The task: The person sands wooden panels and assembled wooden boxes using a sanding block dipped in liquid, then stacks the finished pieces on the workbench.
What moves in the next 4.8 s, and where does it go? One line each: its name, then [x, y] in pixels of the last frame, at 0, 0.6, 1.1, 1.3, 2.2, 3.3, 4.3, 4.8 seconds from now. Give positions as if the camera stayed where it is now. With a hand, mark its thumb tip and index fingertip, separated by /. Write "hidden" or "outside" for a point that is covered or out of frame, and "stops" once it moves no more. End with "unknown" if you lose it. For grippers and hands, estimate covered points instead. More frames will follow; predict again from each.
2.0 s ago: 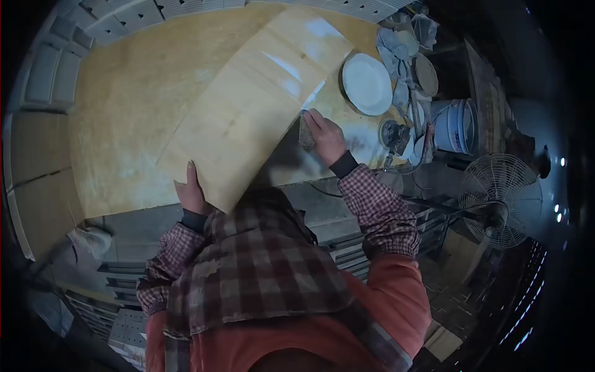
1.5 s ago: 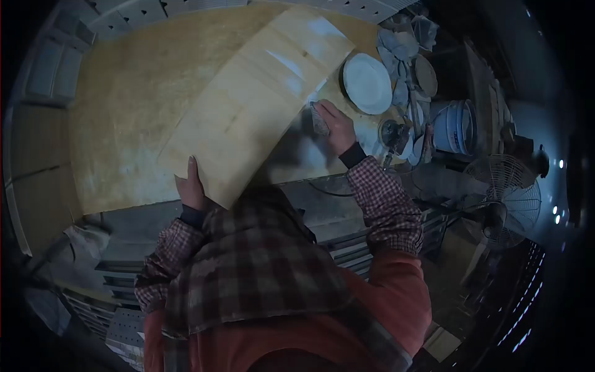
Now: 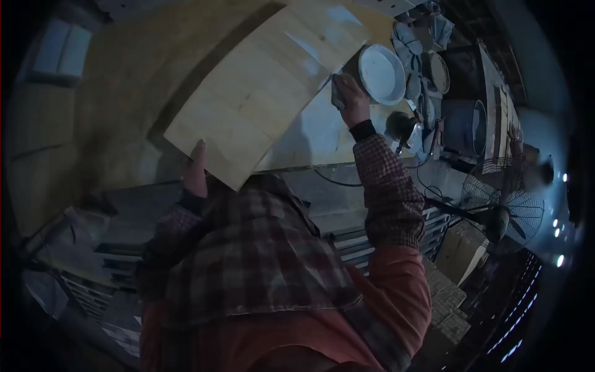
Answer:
small gray sanding block: [337, 91] [328, 113] [312, 141] [310, 135] [325, 110] [379, 66] [313, 139] [307, 152]
left hand: [203, 144]/[201, 137] [189, 156]/[159, 152] [206, 148]/[185, 141] [213, 145]/[191, 137] [216, 145]/[213, 140] [227, 156]/[223, 152] [239, 155]/[237, 150] [237, 159]/[239, 153]
right hand: [340, 96]/[336, 78] [326, 119]/[320, 106] [313, 142]/[306, 123] [317, 138]/[309, 119] [327, 116]/[320, 99] [373, 67]/[373, 73] [316, 147]/[307, 128] [308, 156]/[300, 136]

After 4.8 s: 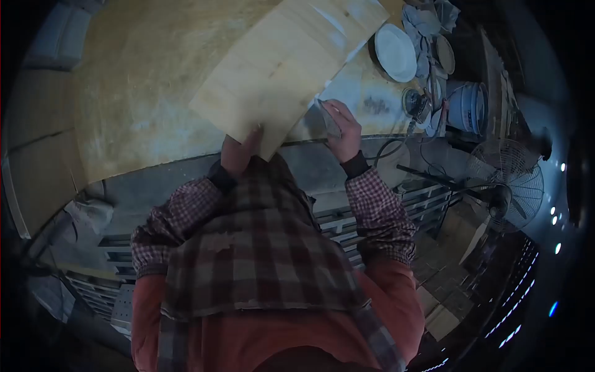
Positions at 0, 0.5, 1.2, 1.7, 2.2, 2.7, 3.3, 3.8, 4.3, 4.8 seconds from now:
wooden drawer stack with white filler patches: [290, 65] [288, 63] [281, 61] [284, 65] [284, 64] [293, 63] [301, 58] [311, 55] [306, 58] [303, 56]
small gray sanding block: [329, 120] [332, 104] [292, 139] [302, 136] [310, 133] [284, 170] [257, 113] [211, 97] [209, 102] [225, 69]
left hand: [257, 127]/[256, 122] [258, 125]/[258, 121] [255, 124]/[255, 121] [256, 125]/[256, 122] [255, 123]/[258, 122] [255, 124]/[258, 125] [255, 136]/[255, 123] [245, 135]/[248, 121] [241, 141]/[245, 121] [208, 130]/[209, 118]
right hand: [328, 124]/[323, 104] [332, 109]/[327, 92] [299, 148]/[293, 127] [306, 145]/[300, 123] [312, 143]/[302, 119] [288, 174]/[279, 155] [256, 117]/[247, 96] [220, 103]/[214, 78] [221, 103]/[214, 81] [232, 75]/[232, 55]

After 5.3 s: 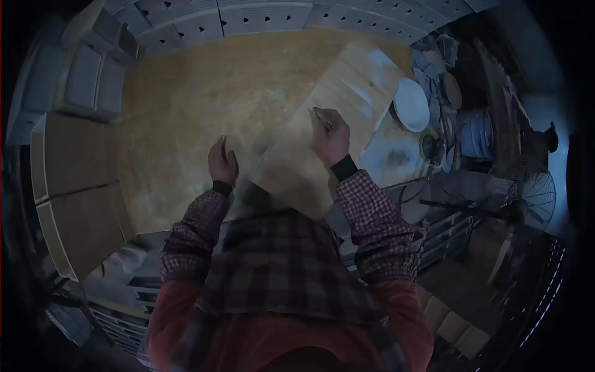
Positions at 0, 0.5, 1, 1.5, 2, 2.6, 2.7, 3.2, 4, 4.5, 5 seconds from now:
small gray sanding block: [322, 121] [308, 107] [306, 108] [306, 105] [319, 97] [323, 98] [334, 86] [342, 65] [344, 59] [380, 60] [400, 164]
left hand: [230, 151]/[224, 137] [243, 128]/[239, 108] [242, 126]/[239, 109] [238, 126]/[237, 108] [244, 125]/[238, 107] [244, 126]/[238, 109] [244, 125]/[238, 109] [242, 127]/[238, 109] [240, 134]/[235, 116] [241, 136]/[235, 118] [234, 161]/[226, 150]
right hand: [315, 124]/[313, 112] [313, 115]/[317, 100] [314, 113]/[315, 97] [315, 111]/[315, 91] [318, 109]/[319, 90] [320, 104]/[316, 89] [328, 94]/[326, 80] [342, 70]/[343, 59] [352, 65]/[349, 55] [377, 59]/[373, 58] [395, 160]/[392, 165]

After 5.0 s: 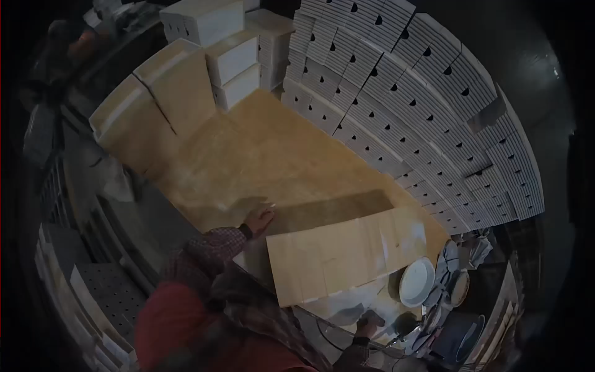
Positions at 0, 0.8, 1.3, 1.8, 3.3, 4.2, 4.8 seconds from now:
wooden drawer stack with white filler patches: [346, 256] [341, 242] [341, 242] [322, 185] [297, 124] stops
small gray sanding block: [374, 319] [379, 305] [379, 305] hidden hidden hidden hidden
tall stack of wooden drawers: [135, 126] [135, 126] [135, 126] [135, 126] [135, 128] [203, 176] [363, 265]
left hand: [272, 215]/[273, 204] [281, 270]/[280, 265] [289, 271]/[283, 264] [264, 145]/[267, 148] [114, 152]/[115, 153] [188, 177]/[196, 176] [326, 252]/[331, 237]
right hand: [372, 313]/[367, 315] [438, 259]/[433, 254] [420, 230]/[410, 231] [394, 227]/[389, 220] [260, 194]/[253, 196] [247, 193]/[246, 193] [332, 294]/[327, 294]

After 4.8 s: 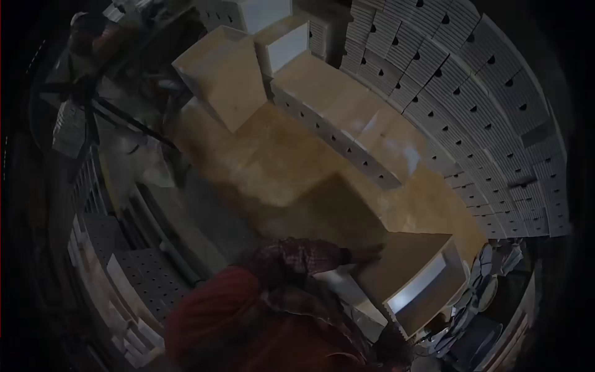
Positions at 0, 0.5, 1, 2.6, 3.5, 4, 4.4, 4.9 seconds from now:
wooden drawer stack with white filler patches: [351, 123] [351, 123] [351, 123] [351, 123] [366, 132] [381, 143] [386, 144] [384, 159]
tall stack of wooden drawers: [223, 76] [223, 76] [226, 75] [189, 125] [193, 130] stops
left hand: [379, 259]/[383, 242] [238, 162]/[240, 159] [207, 92]/[216, 95] [261, 168]/[266, 164] [329, 152]/[325, 137] [341, 160]/[333, 141] [338, 142]/[337, 141] [349, 142]/[351, 143]
right hand: [378, 298]/[373, 296] [349, 284]/[343, 286] [272, 138]/[272, 137] [394, 216]/[400, 212] [410, 182]/[408, 178] [415, 183]/[411, 177] [430, 185]/[420, 172] [413, 195]/[407, 188]

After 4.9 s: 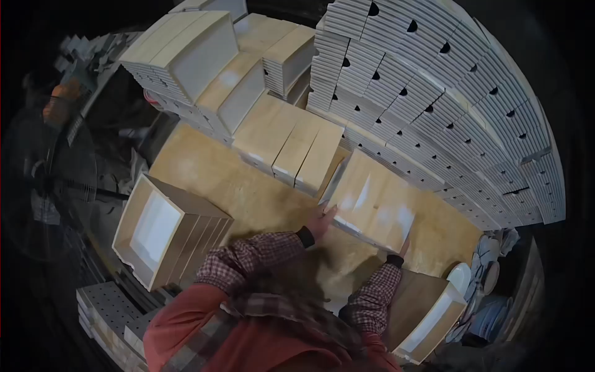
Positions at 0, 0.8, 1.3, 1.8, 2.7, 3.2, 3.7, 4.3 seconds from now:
wooden drawer stack with white filler patches: [372, 200] [296, 129] [295, 130] [297, 128] [289, 121] stops
tall stack of wooden drawers: [167, 232] [167, 232] [167, 232] [167, 232] [167, 232] [167, 232] [167, 232] [174, 218]
left hand: [335, 206]/[337, 202] [226, 126]/[236, 127] [236, 162]/[224, 155] [246, 152]/[240, 147] [285, 250]/[287, 238] [190, 261]/[188, 259] [153, 229]/[158, 226] [150, 228]/[155, 224]
right hand: [406, 228]/[399, 221] [355, 155]/[348, 141] [346, 174]/[345, 166] [337, 165]/[328, 161] [348, 328]/[342, 328] [417, 311]/[417, 316] [421, 313]/[419, 316] [416, 352]/[417, 351]

